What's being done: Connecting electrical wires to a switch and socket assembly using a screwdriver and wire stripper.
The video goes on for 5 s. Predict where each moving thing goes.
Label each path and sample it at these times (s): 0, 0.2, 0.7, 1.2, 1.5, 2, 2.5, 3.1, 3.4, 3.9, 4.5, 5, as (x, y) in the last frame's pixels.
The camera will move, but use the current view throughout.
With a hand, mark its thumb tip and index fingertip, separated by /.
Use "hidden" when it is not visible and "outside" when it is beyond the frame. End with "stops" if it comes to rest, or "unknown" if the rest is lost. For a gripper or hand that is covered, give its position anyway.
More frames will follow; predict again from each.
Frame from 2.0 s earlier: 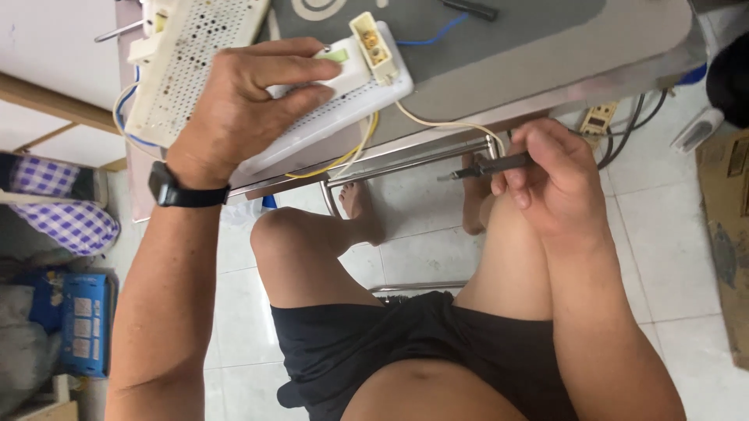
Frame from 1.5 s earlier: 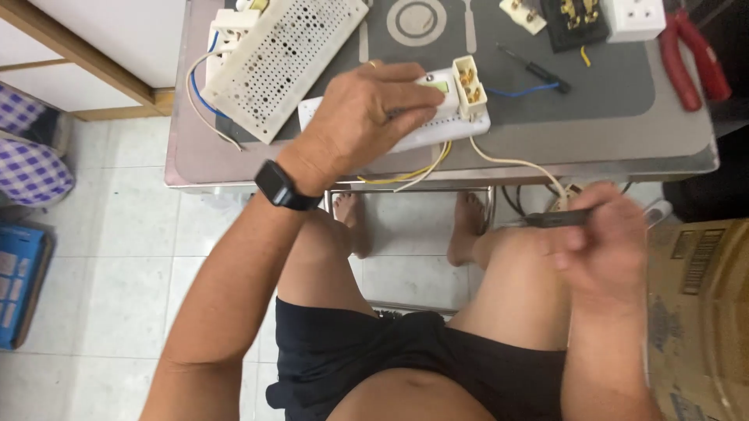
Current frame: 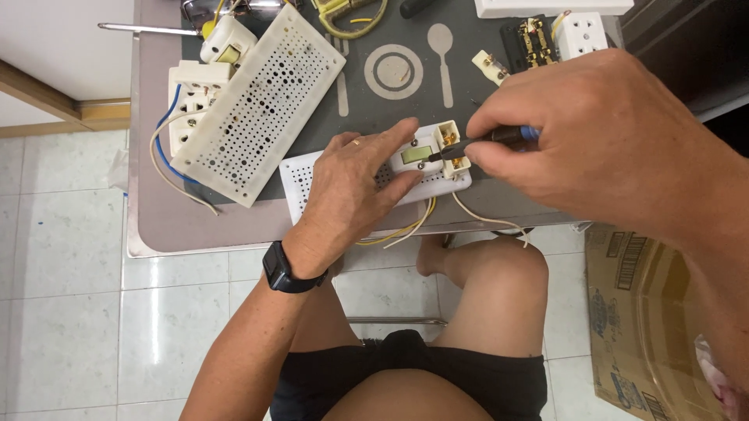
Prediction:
black screwdriver with blue cap: (482, 143) (481, 144) (476, 146) (436, 152) (451, 123) (441, 129) (432, 130) (517, 122) (617, 180) (549, 229) (540, 176) (619, 166)
white perforated board with green switch and fuse holder: (380, 175) (380, 175) (380, 176) (379, 176) (378, 177) (379, 173) (379, 174) (382, 177) (388, 190) (480, 195) (465, 179) (500, 184)
left hand: (417, 176)/(413, 123) (416, 176)/(412, 123) (415, 175)/(414, 126) (415, 175)/(415, 127) (414, 174)/(414, 126) (414, 174)/(413, 128) (415, 174)/(414, 130) (413, 194)/(413, 119) (416, 217)/(404, 130) (389, 155)/(419, 96) (422, 186)/(427, 154) (437, 177)/(435, 139)
right hand: (484, 133)/(483, 144) (484, 136)/(483, 147) (481, 138)/(482, 148) (440, 137)/(459, 121) (419, 138)/(435, 118) (438, 151)/(439, 113) (440, 128)/(493, 121) (515, 132)/(611, 149) (637, 216)/(627, 175) (477, 263)/(510, 265) (511, 218)/(523, 198) (624, 170)/(607, 163)

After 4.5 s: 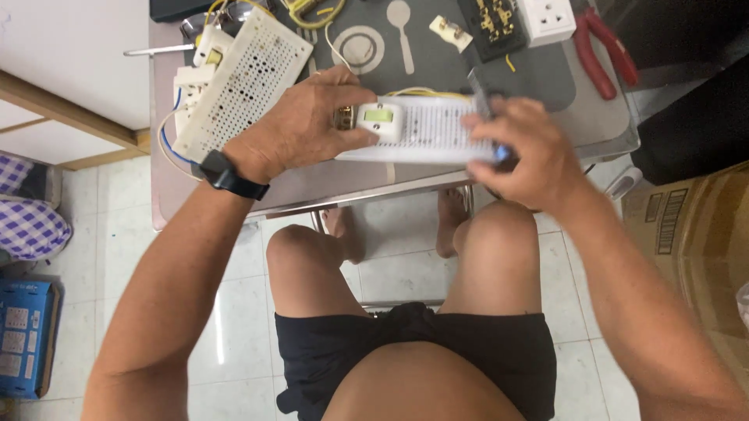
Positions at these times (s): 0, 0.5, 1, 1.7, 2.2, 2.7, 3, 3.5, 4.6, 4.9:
black screwdriver with blue cap: (488, 117) (522, 81) (467, 81) (449, 158) (435, 158) (438, 160) (437, 161) (478, 44) (389, 55) (402, 52)
white perforated board with green switch and fuse holder: (415, 129) (433, 122) (432, 115) (423, 103) (420, 95) (424, 93) (424, 97) (421, 113) (402, 134) (404, 128)
left hand: (373, 139)/(377, 111) (383, 128)/(380, 94) (385, 113)/(379, 107) (380, 99)/(357, 103) (380, 89)/(372, 89) (381, 95)/(349, 93) (384, 104)/(357, 101) (381, 136)/(381, 103) (381, 139)/(378, 109) (381, 139)/(382, 103)
right hand: (471, 164)/(473, 140) (522, 82)/(517, 82) (495, 11)/(515, 82) (459, 127)/(443, 124) (448, 133)/(436, 110) (451, 136)/(437, 115) (448, 136)/(433, 129) (514, 7)/(498, 26) (400, 8)/(381, 59) outside/(400, 39)

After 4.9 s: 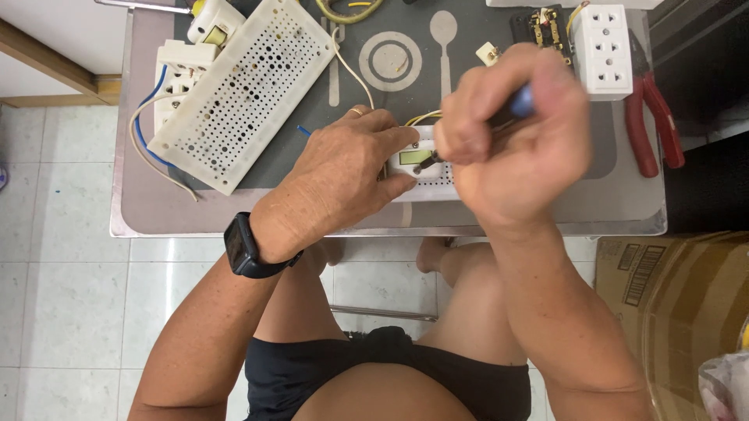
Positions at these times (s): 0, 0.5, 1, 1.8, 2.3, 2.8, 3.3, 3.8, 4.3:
black screwdriver with blue cap: (486, 126) (449, 148) (420, 165) hidden hidden hidden (413, 165) (567, 147) (551, 181)
white perforated board with green switch and fuse holder: (435, 173) (420, 185) (436, 179) (410, 173) (417, 177) (424, 180) (449, 172) (453, 165) (423, 160)
left hand: (407, 180)/(415, 139) (398, 178)/(402, 151) (397, 180)/(405, 145) (394, 178)/(386, 157) (390, 170)/(381, 167) (402, 177)/(400, 151) (404, 178)/(407, 143) (384, 192)/(403, 132) (384, 81)/(447, 87)
right hand: (544, 67)/(486, 107) (428, 104)/(394, 89) (411, 127)/(453, 128) (408, 162)/(402, 140) (455, 160)/(470, 210) (462, 167)/(465, 177) (433, 151)/(471, 148) (564, 168)/(556, 181) (550, 186)/(539, 200)

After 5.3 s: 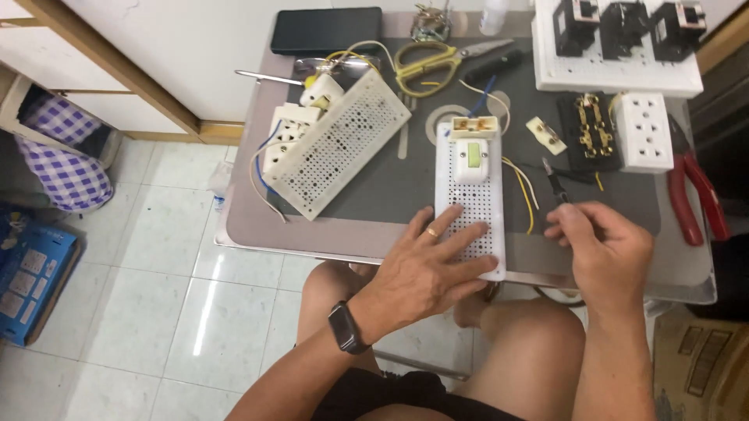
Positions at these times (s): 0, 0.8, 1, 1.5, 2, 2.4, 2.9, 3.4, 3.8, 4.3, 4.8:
black screwdriver with blue cap: (562, 196) (563, 202) (568, 212) (688, 218) (686, 212) (696, 214) (706, 217) (729, 231) (725, 219) (711, 208) (686, 198)
black socket with brass contacts: (589, 131) (589, 131) (589, 131) (589, 131) (587, 131) (594, 101) (555, 240) stops
left hand: (484, 281)/(491, 261) (341, 203)/(335, 146) (344, 202)/(343, 147) (586, 170)/(607, 97) (605, 171)/(615, 82) (626, 145)/(632, 52) (595, 296)/(632, 224) unknown
right hand: (565, 207)/(554, 216) (568, 210)/(556, 221) (567, 211)/(556, 221) (706, 222)/(663, 204) (695, 221)/(663, 197) (706, 223)/(673, 198) (722, 222)/(685, 199) outside/(717, 203) (738, 223)/(702, 203) (714, 217)/(704, 182) (679, 220)/(697, 189)

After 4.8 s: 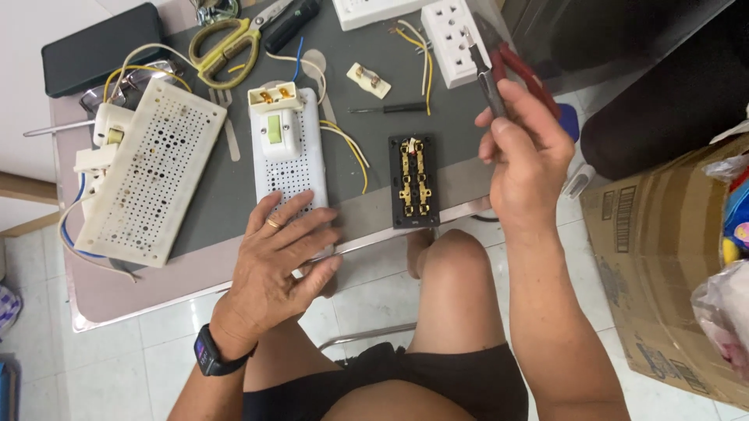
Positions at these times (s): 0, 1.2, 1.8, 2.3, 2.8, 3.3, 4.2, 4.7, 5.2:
black screwdriver with blue cap: (494, 96) (498, 90) (497, 90) (494, 92) (485, 92) (476, 93) (474, 96) stops
left hand: (340, 256)/(339, 237) (383, 34)/(383, 50) (383, 34)/(384, 47) (396, 35)/(406, 41) (420, 42)/(421, 43) (441, 26)/(439, 32) (441, 29)/(443, 37) (432, 25)/(439, 37) (436, 31)/(439, 42)
right hand: (496, 121)/(500, 83) (504, 112)/(508, 90) (497, 111)/(502, 90) (496, 112)/(502, 91) (489, 111)/(492, 92) (480, 110)/(481, 92) (480, 110)/(480, 92) (470, 113)/(479, 90) (471, 111)/(476, 91)

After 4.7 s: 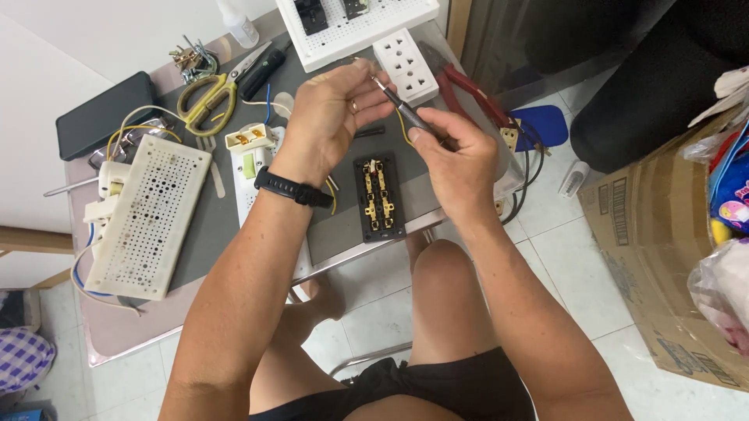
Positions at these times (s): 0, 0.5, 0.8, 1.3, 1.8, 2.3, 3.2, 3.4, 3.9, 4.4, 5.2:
black screwdriver with blue cap: (414, 119) (413, 118) (412, 118) (430, 110) (434, 107) (434, 107) (427, 107) (425, 110) (423, 112) (419, 114) (444, 187)
short yellow wire: (403, 126) (403, 126) (403, 126) (403, 126) (406, 141) (350, 112) (290, 181) (216, 214) (215, 201) (218, 232) (313, 218)
short white wire: (366, 88) (366, 88) (366, 88) (366, 88) (366, 88) (365, 78) (349, 89) stops
small silver screw: (373, 77) (372, 78) (371, 78) (394, 58) (400, 55) (400, 54) (391, 59) (390, 61) (386, 64) (382, 69) (391, 163)
left hand: (366, 62)/(375, 70) (370, 66)/(376, 74) (365, 62)/(374, 73) (378, 90)/(353, 114) (392, 105)/(390, 105) (353, 106)/(333, 108) (302, 185)/(281, 189) (288, 190)/(291, 197) (264, 207)/(267, 214) (262, 234)/(278, 237) (310, 204)/(298, 228)
right hand: (413, 132)/(417, 111) (413, 130)/(416, 112) (414, 131)/(417, 113) (431, 124)/(436, 104) (434, 124)/(438, 103) (435, 122)/(439, 104) (432, 123)/(433, 105) (431, 125)/(433, 107) (428, 128)/(430, 108) (425, 129)/(427, 110) (456, 201)/(454, 180)

